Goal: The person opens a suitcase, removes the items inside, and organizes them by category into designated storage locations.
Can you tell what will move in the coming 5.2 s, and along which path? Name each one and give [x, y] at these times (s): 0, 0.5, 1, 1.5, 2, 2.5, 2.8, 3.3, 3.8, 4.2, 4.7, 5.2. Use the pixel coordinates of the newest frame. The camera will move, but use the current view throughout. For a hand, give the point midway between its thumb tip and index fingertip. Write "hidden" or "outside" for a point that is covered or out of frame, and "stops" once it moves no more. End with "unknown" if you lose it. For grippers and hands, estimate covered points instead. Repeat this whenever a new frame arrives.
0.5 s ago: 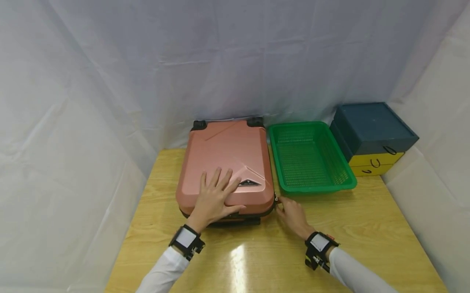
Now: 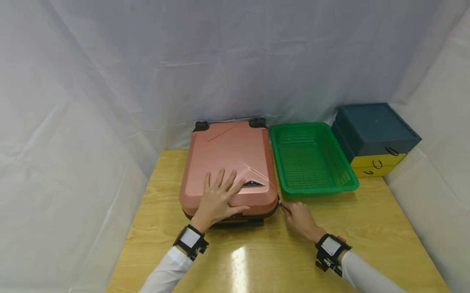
left hand: [240, 193] [242, 193] [242, 193] [243, 214] [244, 227] [242, 221] [238, 221] [227, 220] [212, 220] [199, 221] [189, 221] [177, 213]
right hand: [274, 206] [280, 216] [259, 227] [250, 230] [244, 227] [237, 196] [237, 196] unknown

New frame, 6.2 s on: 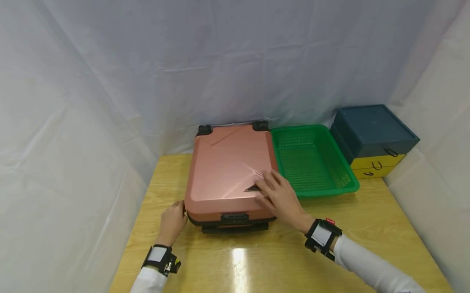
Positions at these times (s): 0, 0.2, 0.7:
left hand: [179, 208] [179, 209] [178, 220]

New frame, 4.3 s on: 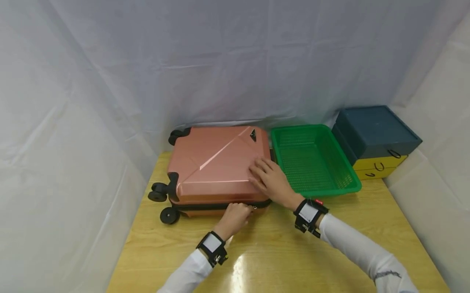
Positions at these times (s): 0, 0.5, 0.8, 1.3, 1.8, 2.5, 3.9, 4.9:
left hand: [244, 212] [243, 212] [235, 211] [221, 209] [208, 210] [205, 210] [176, 212] [164, 206]
right hand: [244, 171] [239, 181] [240, 180] [241, 181] [242, 183] stops

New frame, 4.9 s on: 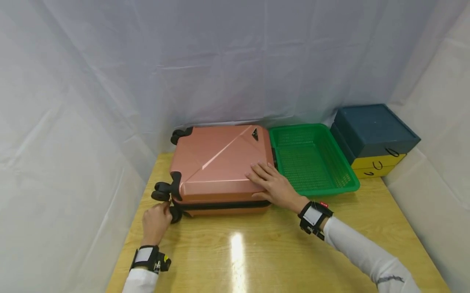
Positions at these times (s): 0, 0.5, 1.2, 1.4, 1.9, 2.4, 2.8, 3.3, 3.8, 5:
left hand: [165, 205] [169, 216] [184, 221] [188, 222] [197, 222] [208, 225] [220, 227] [236, 221] [252, 215] [248, 212]
right hand: [244, 184] [246, 171] [252, 169] [251, 165] [249, 163] [248, 163] [246, 163] [249, 163] [255, 161] [238, 179]

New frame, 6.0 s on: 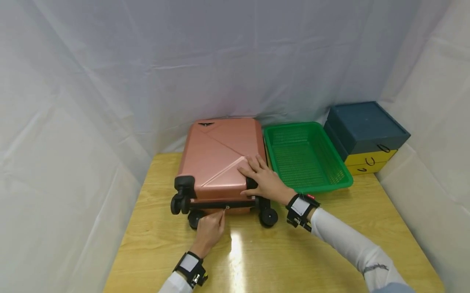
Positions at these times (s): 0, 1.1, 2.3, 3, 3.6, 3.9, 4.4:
left hand: [218, 213] [184, 217] [176, 197] [176, 190] [212, 186] [232, 192] [231, 190]

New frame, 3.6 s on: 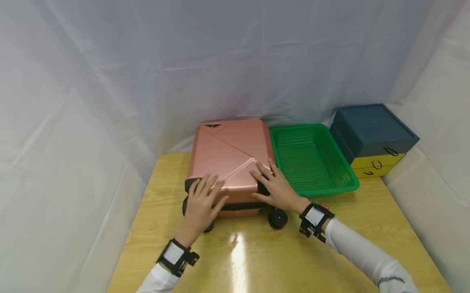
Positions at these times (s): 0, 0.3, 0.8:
left hand: [218, 186] [237, 193] [236, 191]

